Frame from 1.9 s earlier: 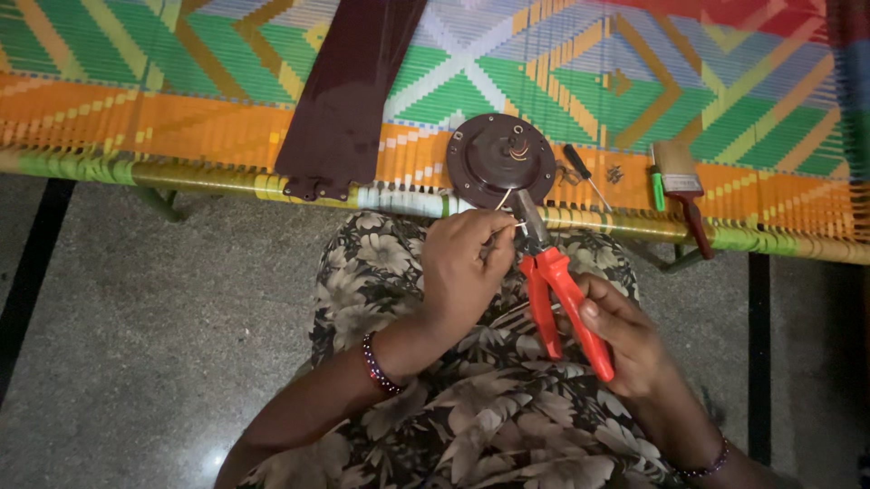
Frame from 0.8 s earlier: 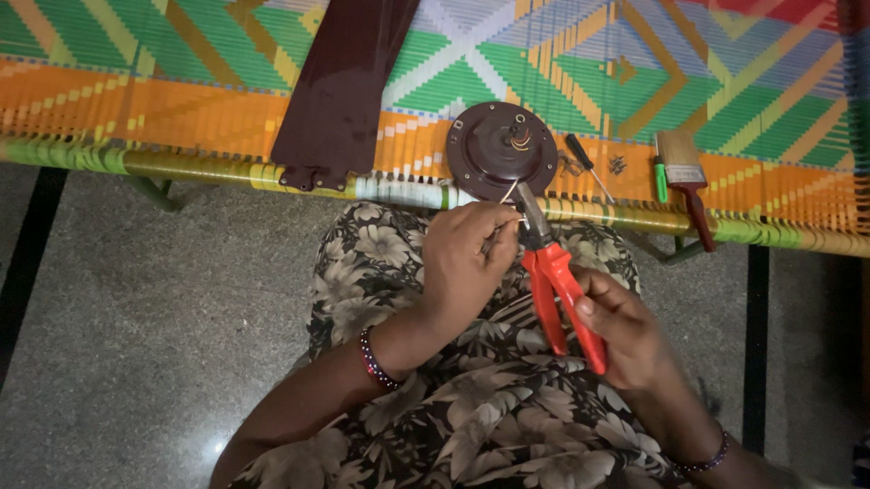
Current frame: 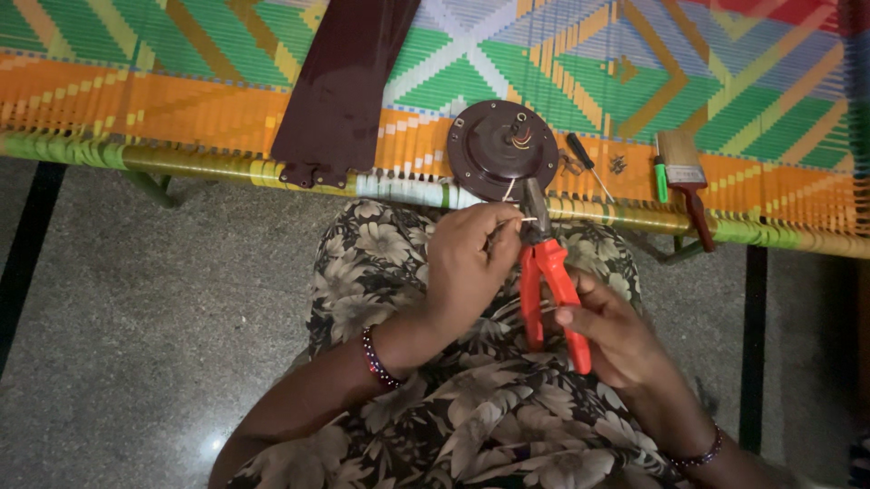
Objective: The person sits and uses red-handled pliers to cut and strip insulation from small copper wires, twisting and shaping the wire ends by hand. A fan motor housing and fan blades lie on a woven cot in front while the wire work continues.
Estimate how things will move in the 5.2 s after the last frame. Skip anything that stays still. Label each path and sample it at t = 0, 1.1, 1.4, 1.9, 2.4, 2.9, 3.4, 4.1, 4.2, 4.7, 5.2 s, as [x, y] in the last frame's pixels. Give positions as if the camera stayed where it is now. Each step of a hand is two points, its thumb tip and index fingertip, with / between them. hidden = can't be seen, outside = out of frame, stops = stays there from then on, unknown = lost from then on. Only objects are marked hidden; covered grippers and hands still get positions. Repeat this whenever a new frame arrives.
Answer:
red-handled pliers: [546, 262] [558, 265] [558, 265] [560, 264] [561, 267] [560, 267] [563, 270] [563, 270] [563, 270] [561, 274] [555, 277]
right hand: [561, 312]/[543, 280] [577, 314]/[563, 283] [575, 311]/[565, 291] [578, 305]/[570, 293] [580, 311]/[574, 297] [582, 307]/[575, 297] [585, 314]/[576, 296] [582, 313]/[579, 300] [583, 314]/[578, 300] [573, 316]/[575, 307] [582, 318]/[573, 304]

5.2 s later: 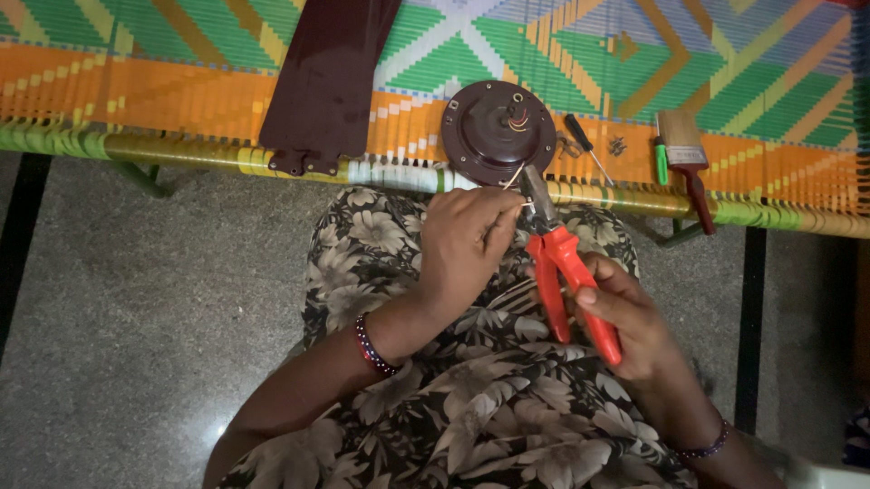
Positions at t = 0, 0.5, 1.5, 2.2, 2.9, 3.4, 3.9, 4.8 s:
red-handled pliers: [557, 253] [559, 253] [556, 254] [549, 251] [550, 249] [577, 226] [650, 161] [652, 146]
thin white insulated wire: [518, 201] [519, 204] [517, 206] [515, 200] [516, 199] [530, 200] [547, 203] [549, 215]
left hand: [516, 210]/[516, 202] [519, 212]/[519, 203] [517, 215]/[517, 205] [513, 211]/[514, 198] [508, 206]/[513, 196] [524, 206]/[526, 196] [535, 219]/[546, 204] [547, 215]/[551, 216]
right hand: [585, 294]/[576, 281] [577, 292]/[573, 281] [582, 291]/[566, 277] [580, 289]/[556, 267] [592, 286]/[567, 275] [616, 258]/[588, 239] [645, 167]/[644, 178] [638, 136]/[664, 137]

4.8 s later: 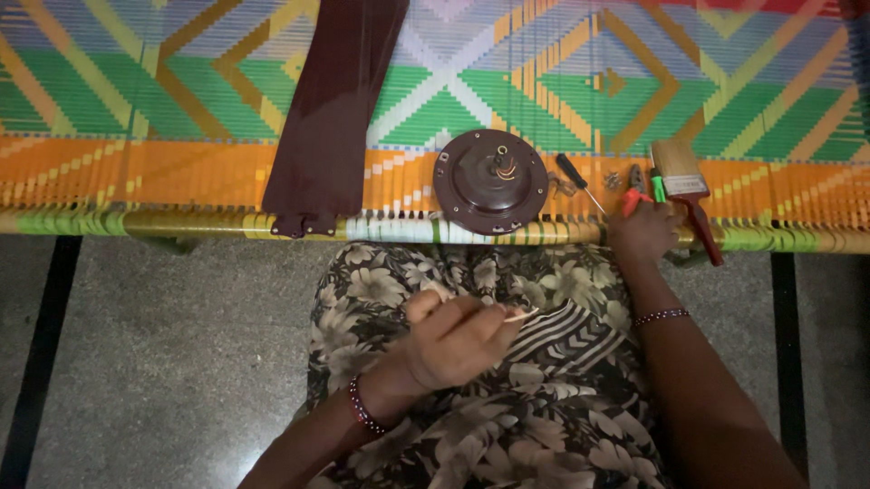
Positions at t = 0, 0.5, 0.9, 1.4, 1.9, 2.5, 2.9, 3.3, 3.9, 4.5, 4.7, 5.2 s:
thin white insulated wire: [514, 316] [496, 290] [510, 306] [513, 294] [521, 295] [520, 299] [518, 298] [517, 299] [518, 296] [529, 306] stops
left hand: [513, 315]/[514, 319] [491, 299]/[489, 296] [501, 313]/[498, 316] [515, 299]/[506, 291] [519, 301]/[517, 293] [514, 304]/[510, 299] [511, 302]/[509, 297] [514, 302]/[510, 299] [520, 302]/[515, 296] [522, 309]/[524, 309] [521, 308]/[522, 309] [528, 307]/[522, 304]
right hand: [619, 194]/[647, 192] [576, 239]/[575, 231] [527, 312]/[525, 293] [533, 294]/[535, 282] [527, 302]/[528, 291] [524, 308]/[530, 293] [525, 307]/[529, 291] [533, 299]/[536, 287] [544, 301]/[545, 289] [546, 303]/[541, 301] [545, 304]/[540, 299] [536, 304]/[544, 293]

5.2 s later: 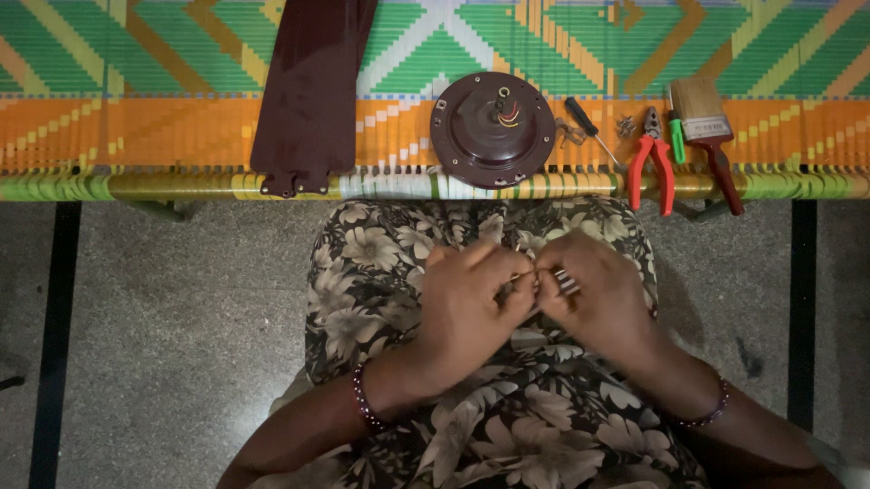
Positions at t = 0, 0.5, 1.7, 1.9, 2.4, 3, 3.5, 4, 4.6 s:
thin white insulated wire: [526, 273] [533, 267] [550, 295] [528, 277] [539, 276] [549, 284] [550, 281] [553, 284] [541, 279]
left hand: [530, 276]/[523, 272] [527, 274]/[521, 282] [544, 300]/[539, 304] [531, 283]/[530, 278] [529, 284]/[535, 283] [541, 293]/[536, 284] [545, 292]/[540, 291] [548, 293]/[543, 292] [529, 285]/[532, 288]
right hand: [538, 271]/[548, 260] [543, 273]/[550, 258] [579, 258]/[589, 253] [602, 247]/[608, 247] [564, 282]/[565, 267] [561, 287]/[568, 271] [552, 287]/[569, 274] [555, 295]/[572, 282] [581, 286]/[586, 269]

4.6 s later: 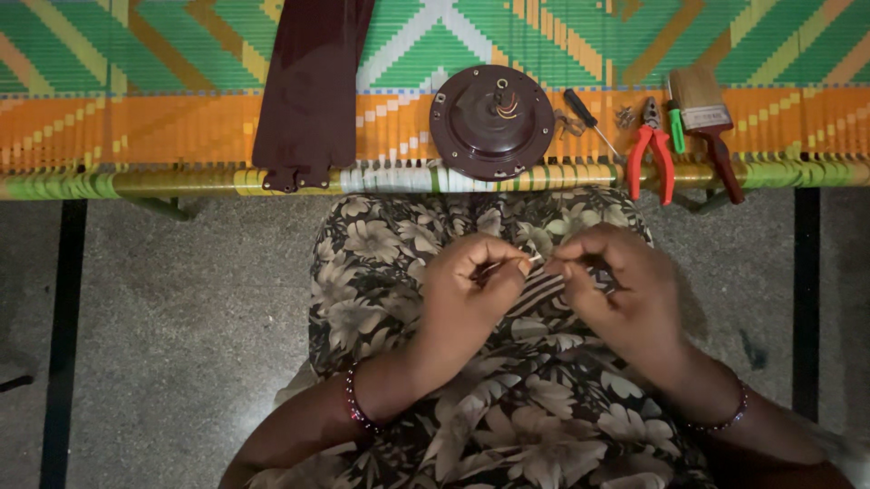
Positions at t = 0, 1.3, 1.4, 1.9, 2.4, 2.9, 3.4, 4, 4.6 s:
thin white insulated wire: [529, 259] [546, 265] [546, 265] [553, 266] [544, 270] [545, 271] [546, 270] [550, 266] [544, 276]
left hand: [517, 265]/[520, 268] [541, 281]/[535, 280] [540, 280]/[534, 278] [538, 288]/[534, 300] [533, 277]/[534, 273] [544, 281]/[538, 276] [544, 284]/[538, 283] [542, 285]/[538, 281] [533, 282]/[535, 280]
right hand: [566, 265]/[570, 249] [542, 272]/[557, 258] [549, 275]/[560, 261] [579, 252]/[586, 240] [559, 277]/[568, 253] [556, 278]/[567, 260] [553, 274]/[567, 259] [565, 273]/[576, 258] [569, 281]/[573, 259]

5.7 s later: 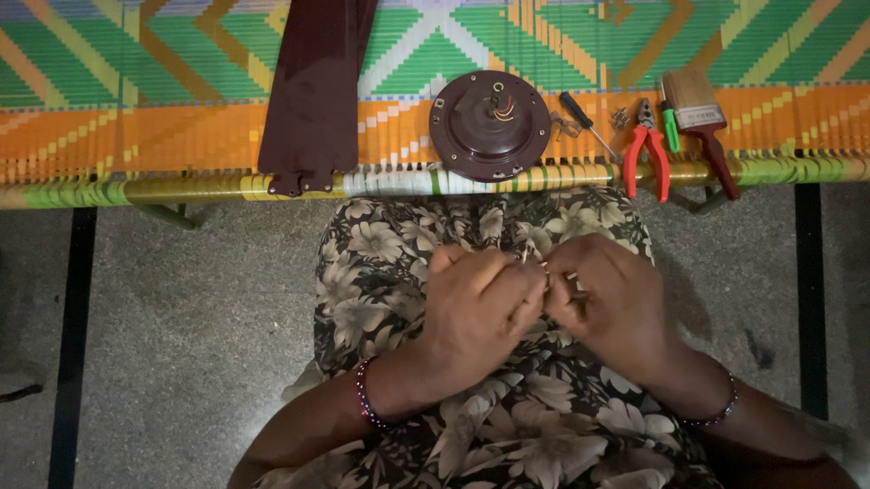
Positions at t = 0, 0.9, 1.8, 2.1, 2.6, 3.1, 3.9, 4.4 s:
red-handled pliers: [646, 143] [646, 143] [646, 143] [646, 143] [643, 124] [647, 134] [580, 271] [542, 310]
thin white insulated wire: [541, 265] [543, 265] [526, 269] [520, 262] [527, 236] [505, 246] [512, 241] [511, 261]
left hand: [540, 287]/[536, 276] [537, 288]/[534, 279] [527, 276]/[528, 263] [516, 269]/[518, 263] [509, 232]/[520, 235] [501, 241]/[514, 249] [504, 240]/[516, 251] [508, 261]/[515, 268]
right hand: [550, 279]/[559, 262] [548, 273]/[559, 259] [592, 239]/[593, 231] [635, 138]/[649, 130] [624, 127]/[661, 125] [628, 139]/[653, 146] [625, 302]/[599, 283] [609, 325]/[575, 295]

